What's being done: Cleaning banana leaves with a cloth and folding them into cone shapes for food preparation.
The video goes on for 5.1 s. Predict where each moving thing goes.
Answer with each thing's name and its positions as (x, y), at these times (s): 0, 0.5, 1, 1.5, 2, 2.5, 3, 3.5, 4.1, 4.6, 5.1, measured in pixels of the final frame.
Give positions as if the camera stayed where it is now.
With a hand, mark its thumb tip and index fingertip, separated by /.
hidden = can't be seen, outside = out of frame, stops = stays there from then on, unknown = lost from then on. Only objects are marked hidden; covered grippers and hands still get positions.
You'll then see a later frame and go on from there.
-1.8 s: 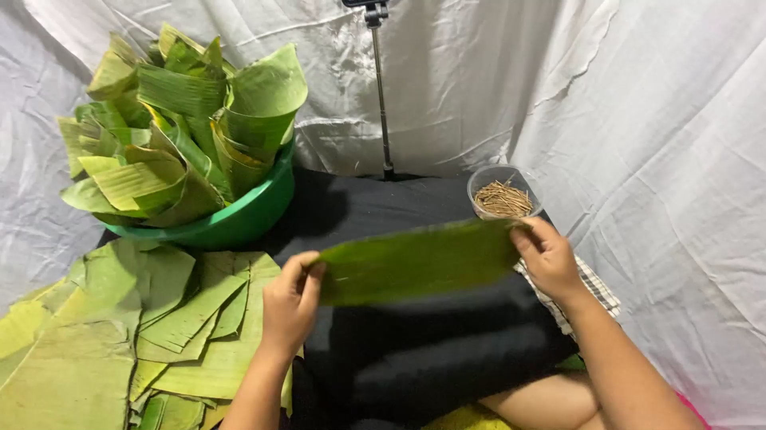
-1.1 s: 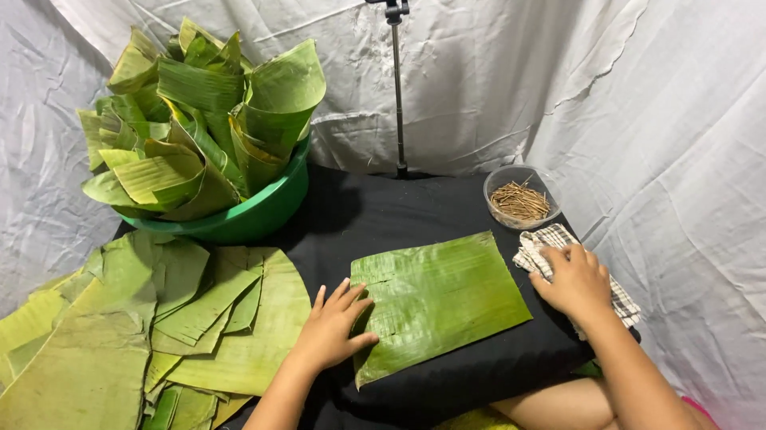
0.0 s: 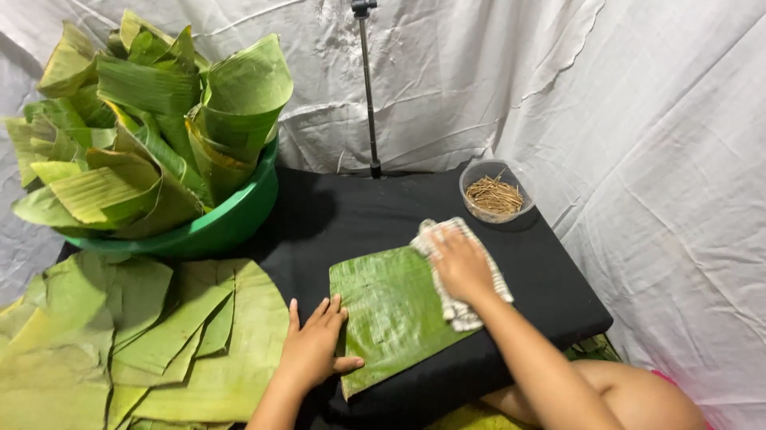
glossy green banana leaf: (413, 311) (429, 294) (418, 300) (416, 290) (431, 271) (423, 301) (426, 312) (435, 311) (433, 320) (431, 339) (426, 323)
checkered cloth: (461, 272) (386, 330) (538, 282) (554, 280) stops
left hand: (359, 365)/(341, 311) (350, 378)/(339, 332) (349, 375)/(351, 321) (355, 372)/(370, 342) (335, 292)/(328, 299) (353, 309)/(350, 301) (352, 313)/(331, 297) (421, 341)/(397, 271) (416, 334)/(431, 328) (430, 380)/(405, 305) (421, 371)/(405, 341)
right hand: (432, 254)/(432, 233) (342, 340)/(343, 295) (521, 263)/(501, 240) (506, 305)/(491, 285) (514, 212)/(513, 203) (454, 233)/(457, 232) (458, 299)/(466, 297) (456, 335)/(439, 315) (454, 354)/(441, 276) (452, 359)/(435, 316) (453, 369)/(439, 348)

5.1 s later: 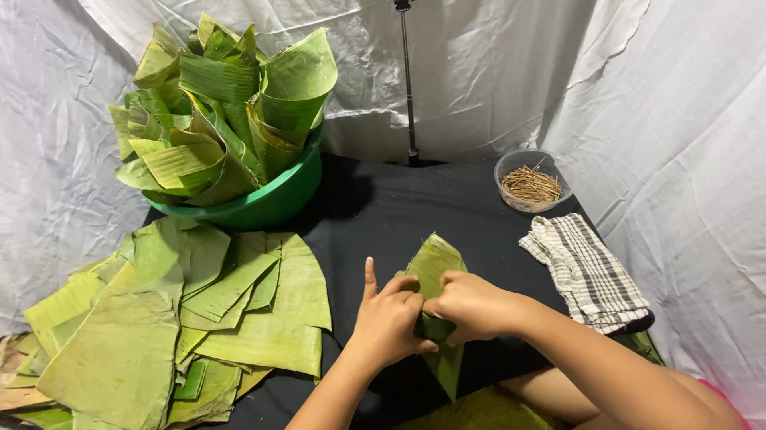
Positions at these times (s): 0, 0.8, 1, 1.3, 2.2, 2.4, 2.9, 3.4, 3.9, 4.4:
glossy green banana leaf: (438, 299) (457, 320) (442, 305) (435, 315) (446, 279) (453, 272) (443, 192) (445, 201) (449, 191) (450, 195)
left hand: (430, 344)/(416, 314) (440, 330)/(424, 324) (438, 314)/(437, 316) (425, 296)/(430, 313) (463, 293)/(458, 281) (468, 289)/(465, 274) (464, 194)/(458, 203) (467, 200)/(464, 208) (468, 200)/(465, 204) (473, 201)/(469, 197)
right hand: (461, 344)/(448, 323) (502, 336)/(508, 337) (490, 332)/(473, 312) (482, 330)/(468, 319) (493, 297)/(485, 276) (501, 298)/(487, 271) (544, 196)/(541, 191) (516, 198)/(515, 196) (478, 174)/(478, 169) (480, 176)/(482, 171)

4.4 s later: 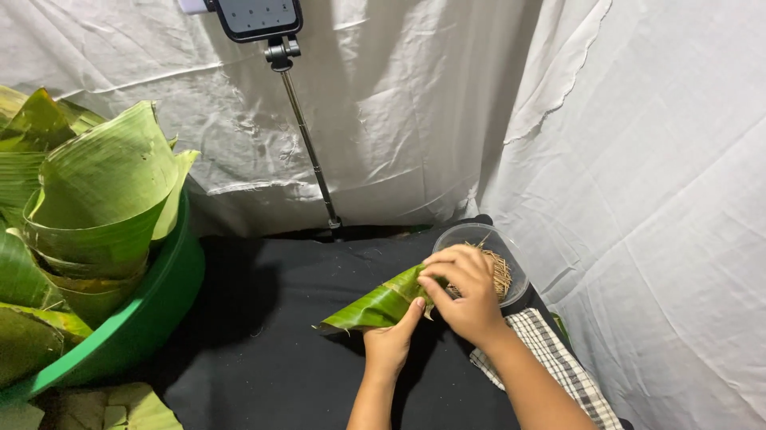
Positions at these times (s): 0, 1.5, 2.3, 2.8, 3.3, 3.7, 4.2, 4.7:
glossy green banana leaf: (385, 303) (388, 352) (332, 429) (344, 416) (330, 429) outside outside (330, 429)
left hand: (418, 304)/(412, 296) (318, 360)/(350, 379) outside/(280, 425) outside/(252, 403) outside/(275, 415) outside outside outside
right hand: (422, 282)/(424, 276) (461, 340)/(460, 320) outside outside/(416, 405) (418, 429)/(410, 375) (416, 429)/(414, 394) outside/(418, 417) outside/(420, 416)

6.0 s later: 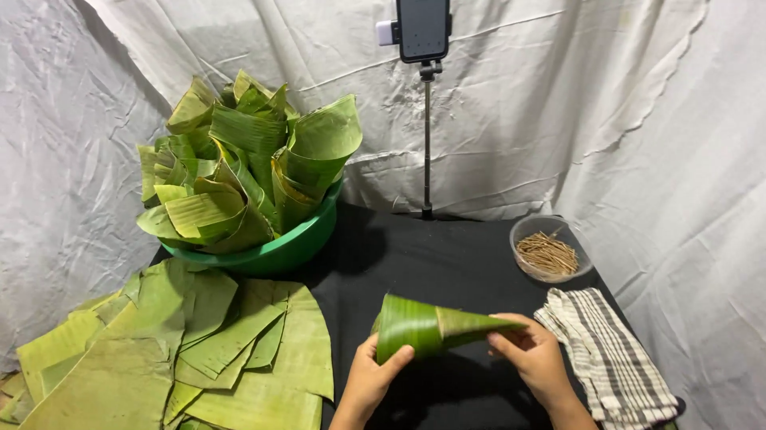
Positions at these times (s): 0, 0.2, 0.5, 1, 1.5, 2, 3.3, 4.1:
glossy green banana leaf: (433, 327) (420, 326) (401, 323) (406, 319) (433, 314) (437, 320) (386, 336) (370, 332)
left hand: (408, 352)/(408, 345) (397, 339)/(398, 333) (395, 342)/(394, 337) (378, 335)/(380, 336) (366, 329)/(372, 323) (380, 351)/(383, 350) (369, 333)/(360, 319) (363, 336)/(379, 313)
right hand: (492, 341)/(491, 319) (486, 345)/(475, 319) (475, 343)/(472, 328) (476, 349)/(477, 330) (512, 349)/(507, 338) (509, 354)/(520, 326) outside (435, 396)/(425, 371)

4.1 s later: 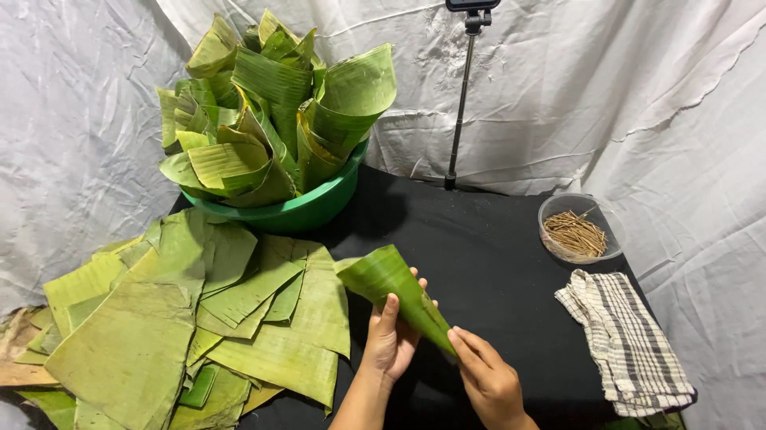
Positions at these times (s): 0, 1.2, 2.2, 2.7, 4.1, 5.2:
glossy green banana leaf: (397, 293) (286, 106) (178, 130) stops
checkered cloth: (625, 340) (625, 340) (625, 340) (625, 340) (426, 324) (399, 279)
curved light green banana leaf: (304, 330) (304, 330) (291, 329) (287, 296) (465, 297) (462, 296)
left hand: (393, 296)/(406, 275) (329, 191)/(221, 162) (298, 366)/(292, 308) (278, 336)/(290, 319) (393, 351)/(380, 336) (390, 361)/(387, 334)
right hand: (458, 360)/(452, 335) (331, 180)/(367, 91) (320, 304)/(313, 271) (341, 324)/(318, 314) (394, 332)/(399, 307) (383, 281)/(384, 250)

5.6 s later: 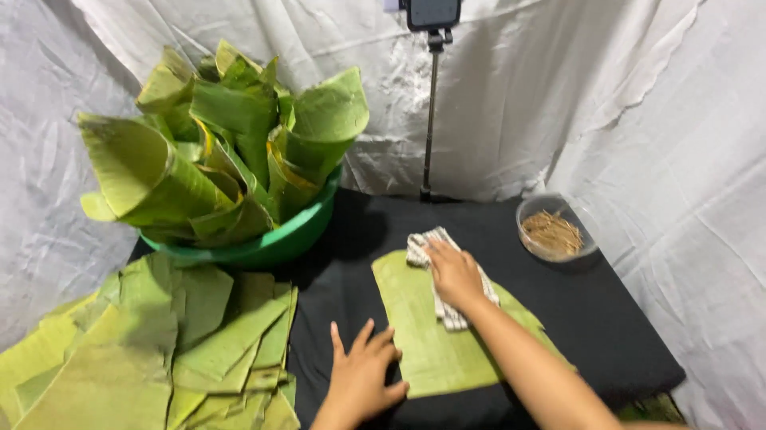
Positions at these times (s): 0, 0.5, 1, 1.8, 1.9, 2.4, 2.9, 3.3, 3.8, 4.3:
checkered cloth: (450, 277) (595, 315) (630, 332) (630, 332) (630, 332) (611, 314) (442, 303) (429, 295) (437, 340) (524, 349)
curved light green banana leaf: (449, 334) (452, 320) (454, 315) (478, 296) (475, 301) (463, 321) (463, 316) (457, 325) (461, 304) (451, 318)
left hand: (403, 387)/(394, 361) (413, 390)/(411, 376) (420, 406)/(424, 374) (393, 265)/(391, 259) (394, 263)/(393, 259) (426, 378)/(407, 331) (428, 388)/(402, 331) (428, 396)/(398, 336) (432, 402)/(399, 330) (437, 407)/(401, 334)
right hand: (432, 264)/(425, 247) (559, 309)/(553, 285) (549, 353)/(531, 330) (567, 204)/(569, 179) (549, 204)/(550, 180) (572, 326)/(579, 300) (435, 311)/(429, 293) (408, 303)/(409, 268) (413, 327)/(413, 301) (496, 337)/(484, 309)

